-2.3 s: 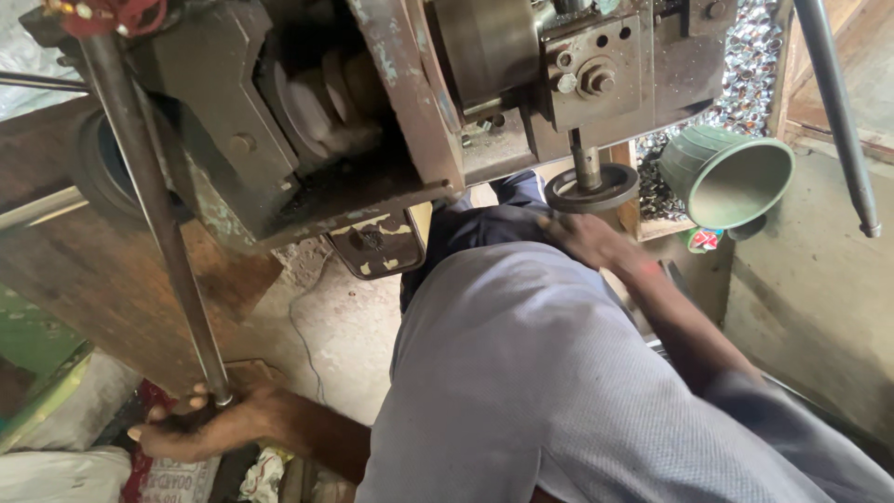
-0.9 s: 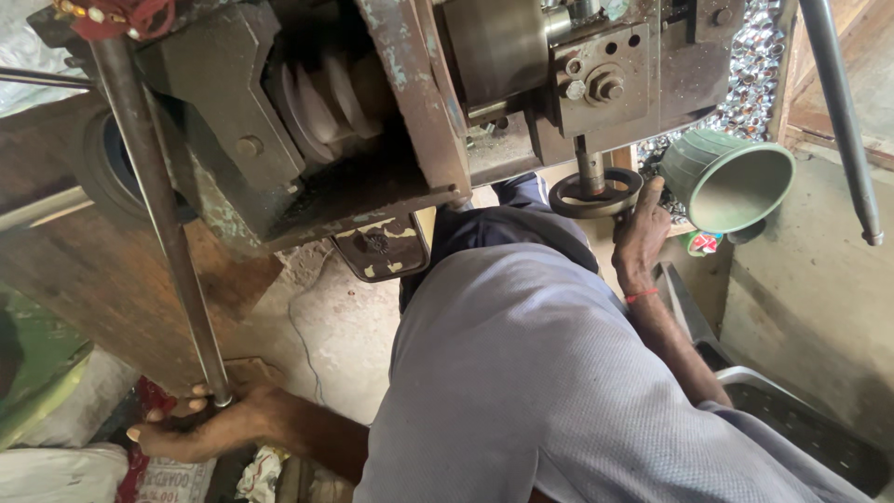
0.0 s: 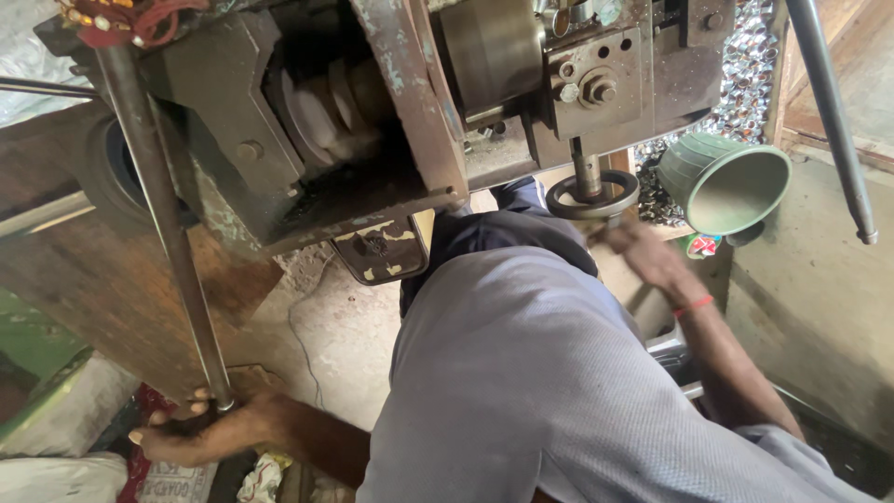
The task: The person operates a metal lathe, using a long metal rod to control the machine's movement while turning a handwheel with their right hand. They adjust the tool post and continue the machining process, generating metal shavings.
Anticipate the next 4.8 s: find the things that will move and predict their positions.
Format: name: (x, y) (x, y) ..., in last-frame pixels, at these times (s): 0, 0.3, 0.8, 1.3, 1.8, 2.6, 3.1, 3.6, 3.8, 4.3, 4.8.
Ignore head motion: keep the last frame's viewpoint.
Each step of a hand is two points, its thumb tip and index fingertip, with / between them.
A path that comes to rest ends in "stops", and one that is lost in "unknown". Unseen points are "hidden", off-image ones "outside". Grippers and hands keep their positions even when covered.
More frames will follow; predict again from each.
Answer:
left hand: (140, 441)/(158, 413) (142, 440)/(166, 411) (126, 436)/(159, 417) (128, 440)/(159, 415) (131, 438)/(160, 416) (137, 438)/(167, 413) (123, 437)/(157, 418) (120, 437)/(147, 415) (121, 439)/(151, 416) (124, 440)/(153, 416) (129, 436)/(145, 412)
right hand: (601, 230)/(588, 232) (590, 205)/(600, 188) (603, 195)/(601, 186) (645, 182)/(606, 191) (614, 193)/(594, 218) (594, 207)/(591, 186) (603, 191)/(596, 187) (651, 177)/(611, 199) (655, 177)/(625, 215) (543, 214)/(548, 217) (549, 211)/(549, 200)

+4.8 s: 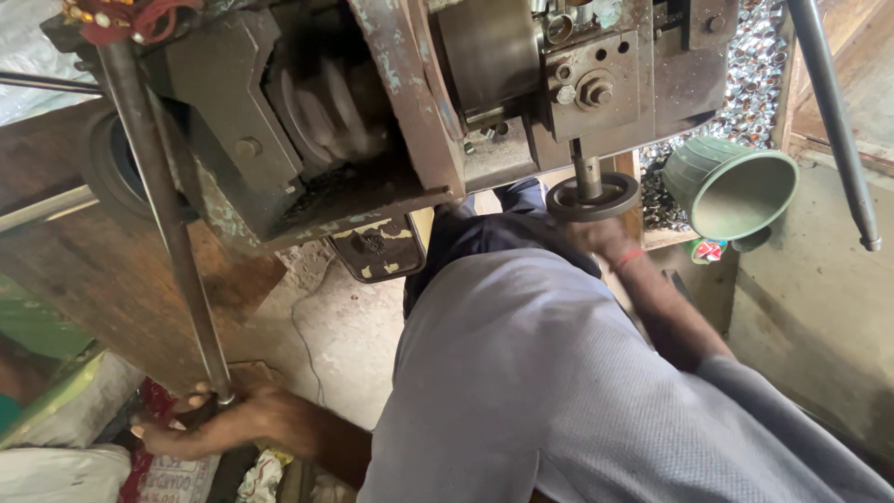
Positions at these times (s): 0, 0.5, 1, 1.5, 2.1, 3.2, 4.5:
left hand: (138, 429)/(154, 406) (130, 430)/(149, 414) (124, 437)/(127, 422) (129, 429)/(149, 412) (129, 425)/(121, 413) (129, 426)/(133, 413) (133, 422)/(133, 404)
right hand: (555, 215)/(556, 203) (600, 229)/(588, 229) (635, 196)/(600, 215) (661, 182)/(626, 224) (594, 200)/(595, 202) (557, 229)/(557, 241) (630, 209)/(623, 211)

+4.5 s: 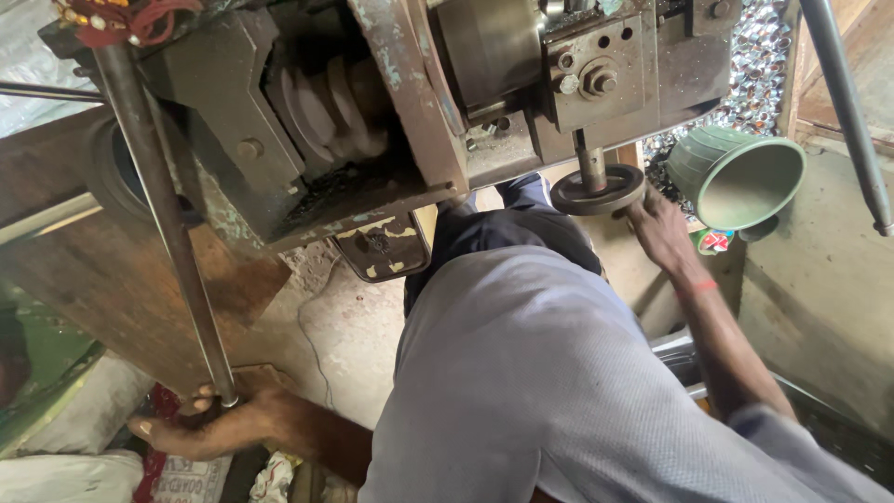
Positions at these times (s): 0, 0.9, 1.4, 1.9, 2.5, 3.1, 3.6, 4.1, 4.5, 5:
long steel lever rod: (169, 224) (167, 227) (173, 225) (175, 228) (172, 225) (182, 219) (132, 259) (208, 205) (211, 203) (195, 211)
black lathe handwheel: (598, 189) (594, 190) (599, 190) (597, 191) (596, 192) (603, 192) (566, 189) (622, 199) (623, 201) (611, 193)
left hand: (141, 426)/(140, 408) (140, 432)/(134, 413) (140, 424)/(133, 413) (140, 434)/(139, 411) (136, 424)/(134, 403) (140, 417)/(134, 400) (118, 462)/(156, 440) (156, 397)/(185, 390) (168, 395)/(161, 382) (169, 402)/(172, 388)
right hand: (633, 202)/(626, 204) (590, 197)/(589, 189) (662, 175)/(623, 211) (660, 176)/(624, 218) (592, 229)/(588, 228) (600, 225)/(589, 225) (589, 184)/(569, 206) (701, 185)/(661, 223) (579, 218)/(579, 218) (573, 226)/(574, 224)

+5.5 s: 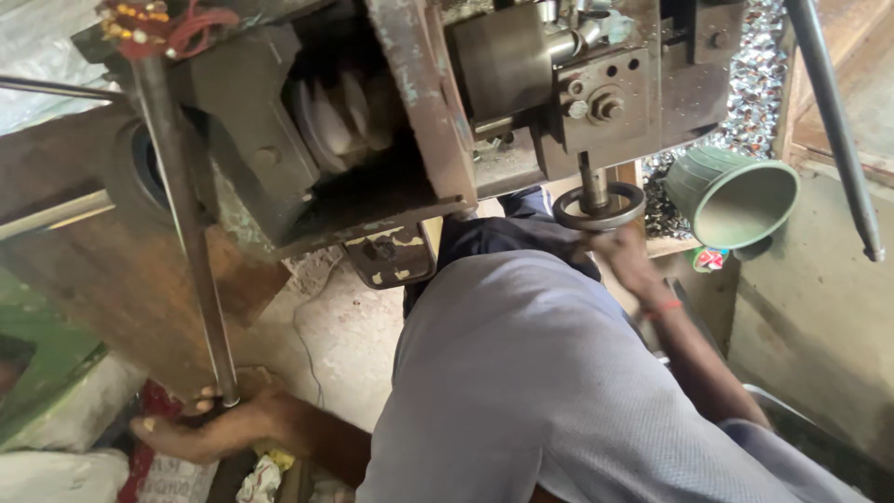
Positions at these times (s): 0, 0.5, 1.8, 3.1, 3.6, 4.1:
black lathe handwheel: (599, 205) (612, 204) (603, 205) (611, 205) (618, 229) outside
left hand: (143, 429)/(136, 406) (139, 429)/(129, 413) (150, 419)/(141, 408) (148, 424)/(125, 417) (147, 418)/(160, 411) (140, 413)/(153, 395)
right hand: (593, 242)/(578, 229) (624, 207)/(607, 234) (559, 235)/(566, 240) (668, 190)/(630, 223) (599, 217)/(596, 239) (576, 258)/(563, 254)

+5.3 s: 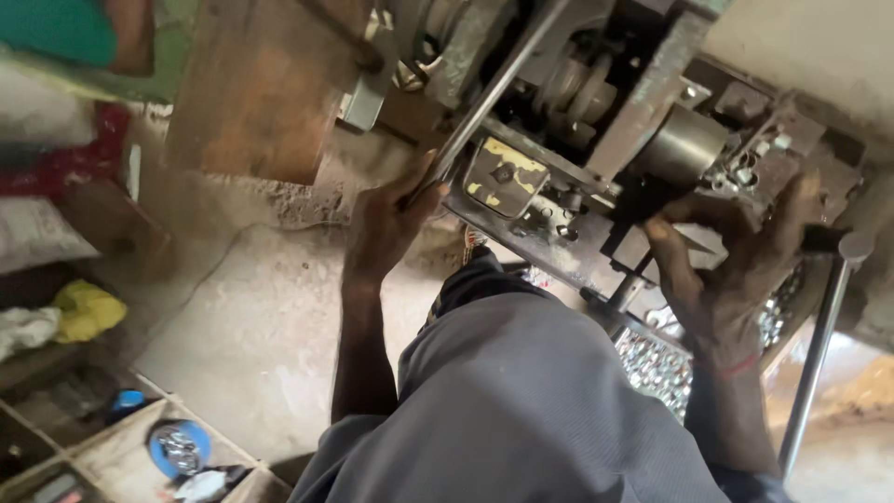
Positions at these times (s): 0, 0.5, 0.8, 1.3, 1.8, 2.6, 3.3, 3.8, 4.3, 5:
long steel lever rod: (500, 84) (504, 75) (519, 83) (392, 85) (233, 150) (222, 154) (218, 159) (232, 163) (235, 172) (232, 177)
bunch of cut metal rings: (735, 170) (735, 170) (735, 170) (735, 170) (735, 170) (735, 170) (523, 33) (518, 27) (519, 54) (525, 75)
left hand: (442, 188)/(432, 152) (428, 204)/(444, 188) (442, 184)/(458, 182) (371, 210)/(366, 197) (307, 298)/(277, 276) (303, 301)/(277, 281) (301, 301)/(274, 280) (306, 298)/(282, 277) (310, 301)/(286, 280) (313, 313)/(289, 295)
right hand: (652, 221)/(776, 169) (429, 267)/(497, 244) (397, 292)/(413, 291) (441, 240)/(446, 187) (602, 101)/(622, 48) outside outside outside outside outside

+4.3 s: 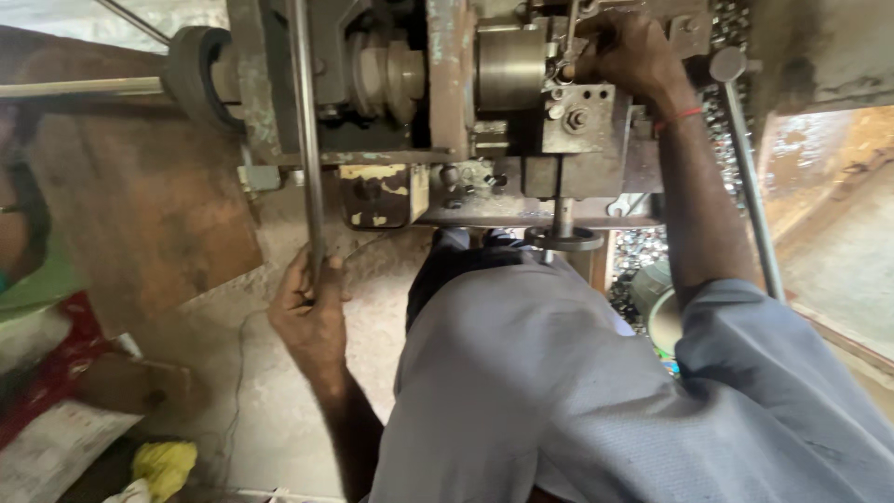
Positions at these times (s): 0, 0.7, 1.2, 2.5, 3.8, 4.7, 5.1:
long steel lever rod: (307, 133) (304, 136) (313, 134) (299, 112) (322, 115) (341, 131) (344, 123)
bunch of cut metal rings: (576, 59) (589, 59) (631, 43) hidden hidden hidden hidden
left hand: (336, 262)/(318, 241) (336, 274)/(317, 255) (341, 266)/(322, 247) (332, 269)/(315, 260) (335, 256)/(317, 244) (360, 265)/(362, 258) (364, 274)/(365, 259)
right hand: (579, 62)/(586, 35) (570, 57)/(555, 48) (623, 41)/(615, 29) (595, 91)/(631, 63) (522, 218)/(517, 195) (503, 138)/(502, 114) (505, 102)/(502, 77)

